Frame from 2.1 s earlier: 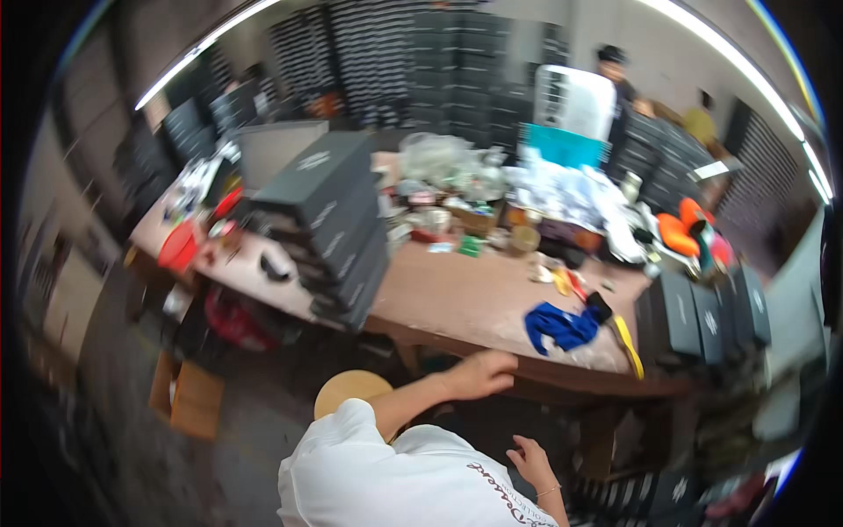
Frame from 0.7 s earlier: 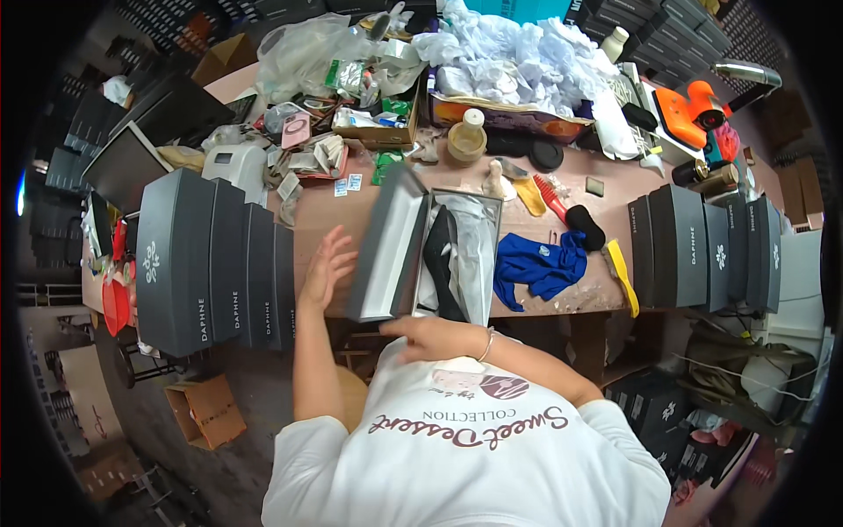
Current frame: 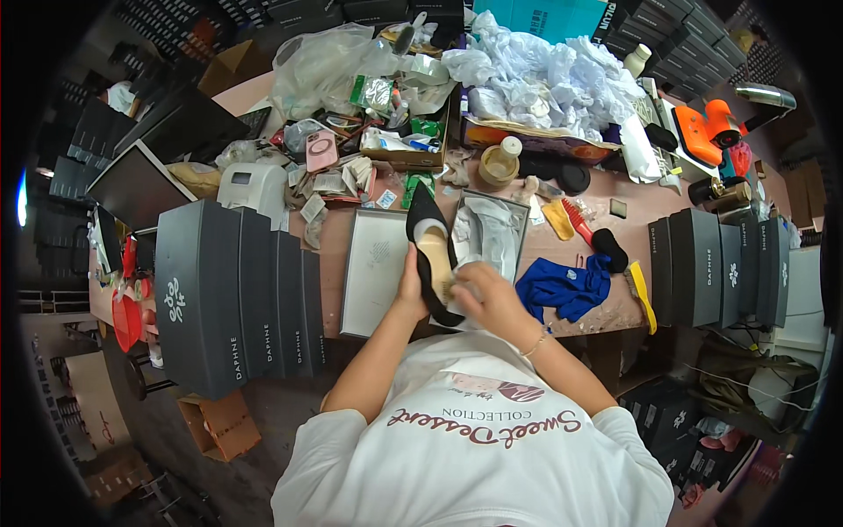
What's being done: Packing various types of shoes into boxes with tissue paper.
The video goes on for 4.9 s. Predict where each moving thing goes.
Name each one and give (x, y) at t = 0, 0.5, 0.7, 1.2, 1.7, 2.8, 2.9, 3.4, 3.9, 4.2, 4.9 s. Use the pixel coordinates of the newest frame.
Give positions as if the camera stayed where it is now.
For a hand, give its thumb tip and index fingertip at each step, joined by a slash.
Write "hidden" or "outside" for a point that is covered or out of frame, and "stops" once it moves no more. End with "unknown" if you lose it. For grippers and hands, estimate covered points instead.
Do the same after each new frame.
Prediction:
black pointed high-heel shoe: (432, 253) (403, 250) (420, 252) (454, 266) (450, 279) (468, 232) (470, 230) (480, 250) (487, 266) (472, 281) (385, 264)
left hand: (406, 241)/(443, 246) (377, 239)/(419, 249) (396, 243)/(437, 249) (447, 263)/(455, 254) (447, 279)/(451, 266) (457, 231)/(476, 234) (458, 224)/(482, 231) (469, 230)/(469, 228) (465, 245)/(484, 242) (466, 276)/(461, 256) (478, 263)/(485, 258)
right hand: (457, 292)/(460, 276) (462, 226)/(463, 208) (466, 232)/(464, 208) (457, 280)/(449, 257) (458, 265)/(455, 256) (564, 124)/(569, 122) (565, 133)/(569, 129) (562, 123)/(566, 112) (480, 262)/(474, 244) (455, 253)/(466, 217) (506, 212)/(512, 183)

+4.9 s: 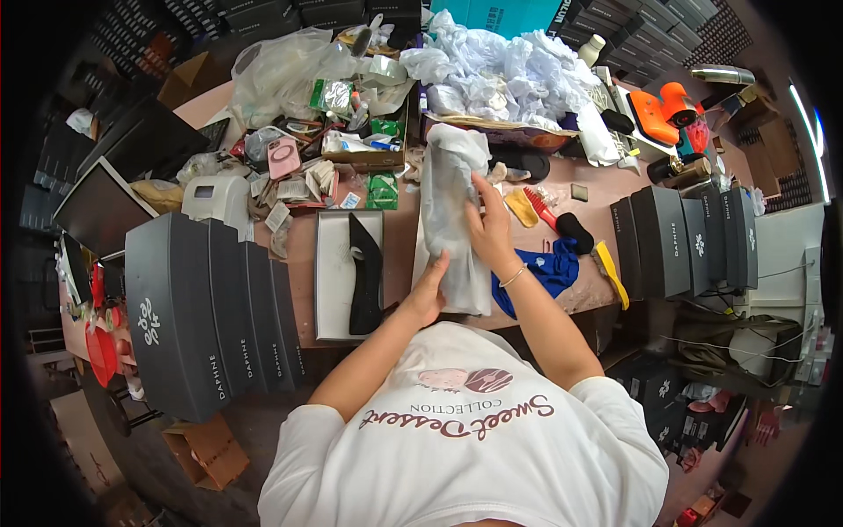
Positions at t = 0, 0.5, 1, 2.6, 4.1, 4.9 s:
grey shoebox base: (428, 263) (428, 263) (428, 263) (428, 263) (428, 263) (453, 247)
black pointed high-heel shoe: hidden (475, 191) (544, 278) (426, 284) (323, 270) (329, 273)
translucent white shoe bag: (456, 217) (458, 245) (433, 282) (383, 196) stops
crumpled white tissue paper: hidden hidden (458, 228) (457, 281) (453, 222) (484, 222)
left hand: (447, 257)/(452, 251) (428, 275)/(429, 251) (343, 280)/(347, 274) (406, 273)/(399, 260) (320, 260)/(299, 240) (453, 324)/(450, 318)
right hand: (471, 203)/(476, 175) (527, 220)/(527, 196) (567, 271)/(557, 251) (452, 265)/(446, 265) (442, 262)/(441, 223) (490, 228)/(489, 220)

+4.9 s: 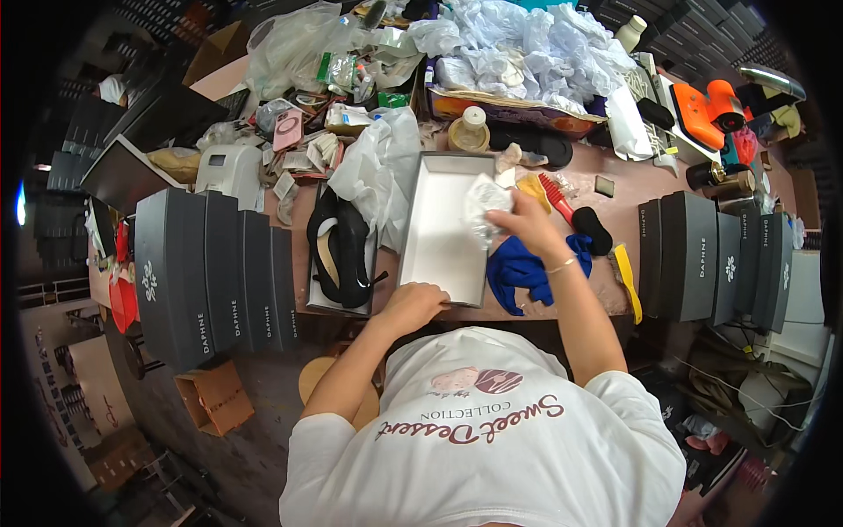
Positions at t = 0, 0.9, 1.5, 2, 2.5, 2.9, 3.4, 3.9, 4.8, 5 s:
grey shoebox base: (447, 231) (460, 257) (481, 260) (630, 341) (534, 370) (499, 295) (466, 276) (486, 254) (466, 233) (466, 233)
black pointed high-heel shoe: (353, 254) (353, 254) (353, 254) (353, 254) (353, 254) (353, 254) (353, 254) (353, 254) (364, 250) (408, 256)
black pointed high-heel shoe: (325, 246) (325, 246) (325, 246) (325, 246) (325, 246) (325, 246) (325, 246) (325, 246) (310, 245) (282, 283)
crumpled white tissue paper: (485, 208) (524, 248) hidden hidden hidden hidden hidden hidden hidden hidden
left hand: (439, 310)/(439, 303) (477, 328)/(471, 324) (432, 260)/(426, 232) (513, 384)/(547, 315) (456, 342)/(486, 260) (408, 254)/(459, 202) (401, 224)/(415, 194) (421, 220)/(407, 192) (301, 268)/(305, 262) (292, 268)/(302, 257)
right hand: (490, 215)/(492, 206) (521, 248)/(514, 224) (517, 258)/(524, 251) (570, 270)/(551, 252) (542, 310)/(535, 293) (556, 296)/(561, 286) (523, 272)/(533, 253) (537, 255)/(541, 243) (378, 258)/(390, 229) (398, 273)/(387, 265)

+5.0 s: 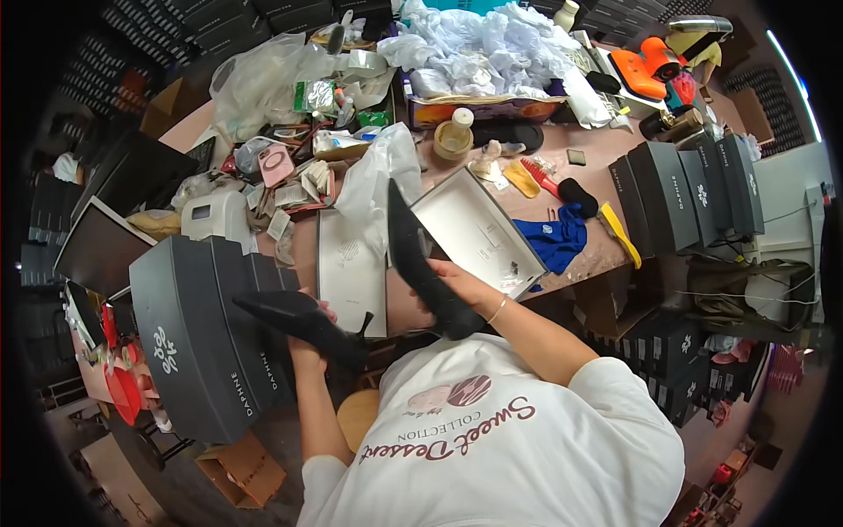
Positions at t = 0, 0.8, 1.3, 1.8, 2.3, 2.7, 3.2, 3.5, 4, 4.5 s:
black pointed high-heel shoe: (424, 263) (467, 219) stops
black pointed high-heel shoe: (303, 325) (466, 293) (470, 289) (479, 284) (476, 286) (466, 295) (426, 292) (428, 299) (419, 301) (360, 274)
black shoe-cleaning sponge: (577, 198) (577, 198) (573, 196) (557, 141) (492, 243) (479, 214) (473, 256) (470, 281) (464, 318) (470, 271)
left hand: (309, 307)/(315, 294) (477, 271)/(486, 280) (467, 250)/(477, 247) (465, 245)/(470, 235) (451, 229)/(467, 221) (441, 240)/(462, 232) (378, 247)/(420, 238) (379, 257)/(424, 247) (393, 274)/(425, 269) (330, 256)/(363, 239)
right hand: (422, 281)/(408, 277) (498, 222)/(487, 198) (577, 206)/(576, 187) (554, 158)/(557, 136) (495, 249)/(491, 233) (473, 234)/(478, 226) (474, 332)/(463, 330) (461, 323)/(452, 320) (453, 317)/(441, 311) (482, 283)/(462, 276)

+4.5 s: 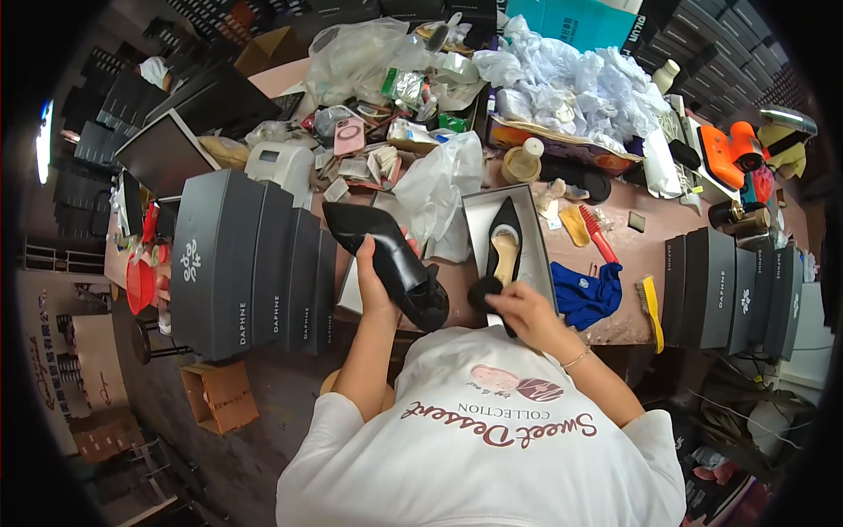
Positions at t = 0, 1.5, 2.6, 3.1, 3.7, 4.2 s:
black pointed high-heel shoe: (504, 244) (491, 244) (514, 288) (441, 252) (456, 228) (532, 211)
black pointed high-heel shoe: (389, 263) (376, 250) stops
black shoe-cleaning sponge: (487, 295) (593, 201) (569, 216) (543, 272) (523, 262) hidden
left hand: (366, 238)/(403, 233) (475, 239)/(503, 227) (508, 328)/(520, 306) (431, 230)/(457, 231) (440, 225)/(478, 217) (503, 246)/(506, 221)
right hand: (497, 311)/(480, 297) (591, 214)/(589, 197) (533, 259)/(535, 249) (528, 296)/(522, 281) (515, 284)/(508, 269) (516, 229)/(515, 223)

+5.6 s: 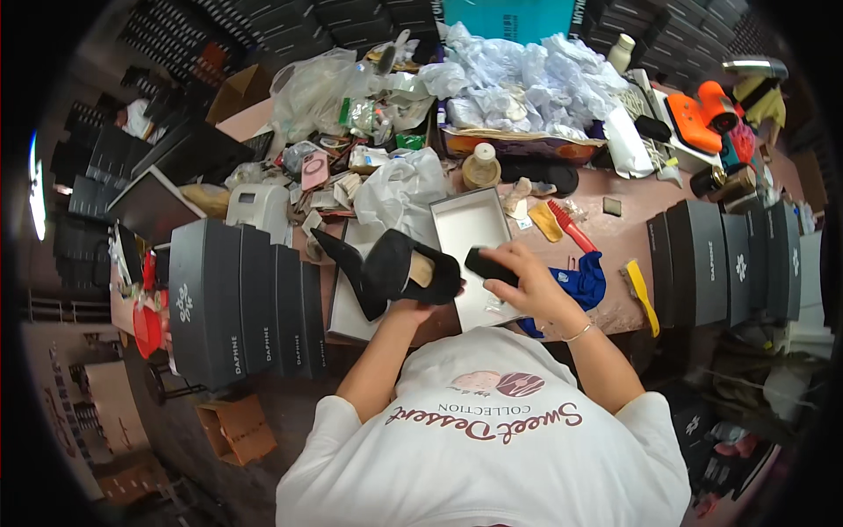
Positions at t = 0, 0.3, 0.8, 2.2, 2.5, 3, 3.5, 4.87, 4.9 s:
black pointed high-heel shoe: (410, 270) (481, 249) (481, 249) (481, 249) (481, 249) (481, 249) (481, 249) (486, 263) (486, 263)
black pointed high-heel shoe: (346, 267) (346, 267) (423, 248) (387, 273) (412, 299) (390, 275) (431, 308) (358, 262) (358, 262)
black shoe-cleaning sponge: (490, 267) (533, 292) hidden (452, 319) (447, 326) (436, 277) (449, 275) (559, 263) (559, 263)
left hand: (427, 261)/(447, 263) (410, 292)/(403, 288) (436, 313)/(423, 298) (403, 266)/(421, 258) (415, 269)/(433, 267) (409, 262)/(419, 256) (435, 267)/(444, 259) (354, 310)/(355, 314) (352, 303)/(351, 306)
right hand: (486, 296)/(476, 263) (511, 274)/(512, 264) (429, 275)/(439, 264) (469, 325)/(454, 317) (455, 321)/(445, 317) (458, 292)/(447, 276) (461, 302)/(452, 291) (493, 289)/(513, 248) (495, 287)/(514, 247)

